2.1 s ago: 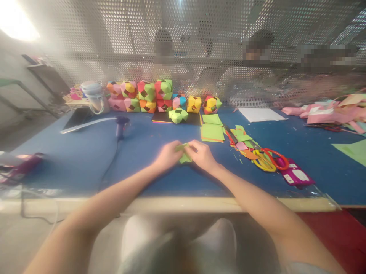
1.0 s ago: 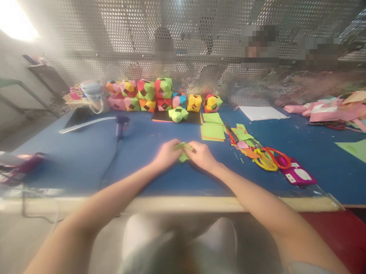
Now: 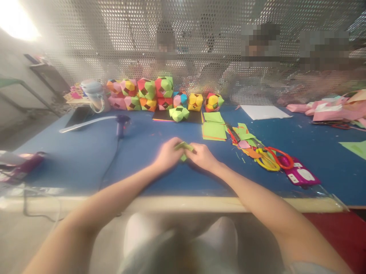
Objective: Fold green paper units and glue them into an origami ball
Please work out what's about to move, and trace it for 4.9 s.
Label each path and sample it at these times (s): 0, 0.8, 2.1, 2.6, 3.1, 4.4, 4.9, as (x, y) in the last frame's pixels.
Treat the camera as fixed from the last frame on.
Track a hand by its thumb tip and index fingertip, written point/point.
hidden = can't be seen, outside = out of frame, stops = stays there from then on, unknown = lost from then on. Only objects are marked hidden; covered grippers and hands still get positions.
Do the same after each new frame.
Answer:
right hand: (186, 150)/(193, 155) (187, 148)/(193, 154) (187, 149)/(191, 154) (186, 150)/(193, 154) (187, 149)/(192, 155) (186, 149)/(191, 155) (191, 144)/(192, 153)

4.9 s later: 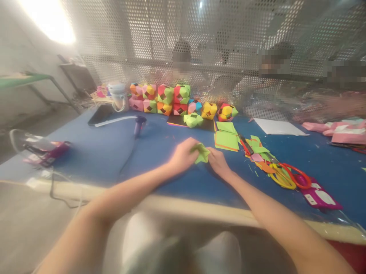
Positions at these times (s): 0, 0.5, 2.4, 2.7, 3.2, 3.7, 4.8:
folded green paper unit: (202, 154) (203, 150) (179, 157) (160, 137) (170, 144) (169, 146) (171, 147)
purple hot glue gun: (140, 123) (140, 123) (191, 138) (189, 143) (186, 148) (182, 149) (185, 151)
left hand: (194, 152)/(201, 149) (193, 149)/(202, 145) (171, 155)/(181, 153) (155, 139)/(157, 134) (168, 146)/(170, 142) (165, 148)/(168, 146) (167, 149)/(170, 148)
right hand: (205, 150)/(205, 158) (160, 141)/(161, 137) (183, 143)/(183, 144) (186, 149)/(185, 150) (184, 151)/(184, 150) (182, 154)/(181, 152) (185, 154)/(186, 153)

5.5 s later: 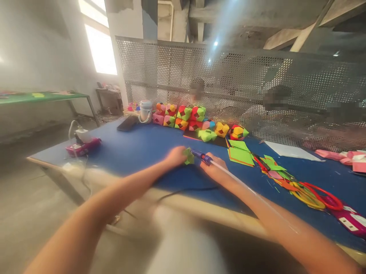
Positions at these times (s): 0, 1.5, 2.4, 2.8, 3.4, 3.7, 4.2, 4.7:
folded green paper unit: (188, 156) (189, 159) (190, 159) (189, 159) (187, 154) (186, 154) (187, 157) (192, 162)
purple hot glue gun: (203, 158) (204, 159) (202, 157) (204, 157) (209, 152) stops
right hand: (203, 162)/(203, 162) (206, 165)/(205, 165) (205, 164)/(205, 165) (205, 164)/(205, 165) (207, 161)/(210, 163) (206, 160)/(209, 162) (208, 158)/(211, 160) (199, 164)/(202, 163)

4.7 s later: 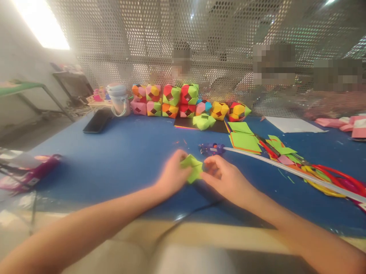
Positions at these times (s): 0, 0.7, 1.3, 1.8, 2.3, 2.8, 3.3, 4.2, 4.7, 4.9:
folded green paper unit: (193, 168) (200, 175) (201, 180) (201, 185) (202, 175) (198, 177) (190, 164) (189, 169) (192, 168) (182, 149)
left hand: (188, 168)/(188, 163) (196, 166)/(194, 167) (198, 169)/(197, 172) (199, 175)/(198, 176) (197, 168)/(195, 172) (193, 175)/(190, 174) (183, 166)/(181, 164) (190, 162)/(190, 162) (190, 160)/(189, 160) (183, 145)/(180, 144)
right hand: (203, 174)/(206, 170) (204, 169)/(204, 166) (206, 172)/(202, 173) (206, 173)/(204, 177) (204, 170)/(202, 167) (200, 170)/(198, 173) (195, 164)/(193, 162) (195, 163)/(194, 166) (199, 164)/(198, 166) (215, 164)/(226, 174)

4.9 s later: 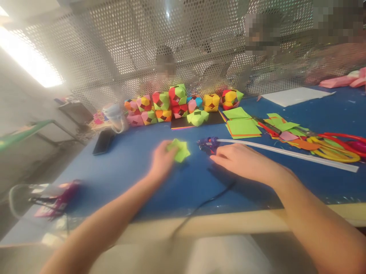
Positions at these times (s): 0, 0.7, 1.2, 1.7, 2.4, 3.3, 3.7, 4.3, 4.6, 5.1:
folded green paper unit: (180, 151) (182, 153) (182, 154) (183, 156) (184, 156) (185, 156) (184, 156) (184, 156) (183, 155) (181, 153)
purple hot glue gun: (209, 145) (208, 143) (199, 151) (202, 151) (202, 150) (203, 149) (201, 150) (203, 150) (208, 144) (209, 143)
right hand: (212, 158)/(224, 166) (207, 149)/(206, 151) (197, 158)/(202, 158) (200, 157)/(205, 157) (200, 157)/(206, 157) (200, 156)/(206, 156) (200, 156)/(205, 157) (201, 156)/(203, 155) (204, 150)/(202, 147) (208, 147)/(210, 147)

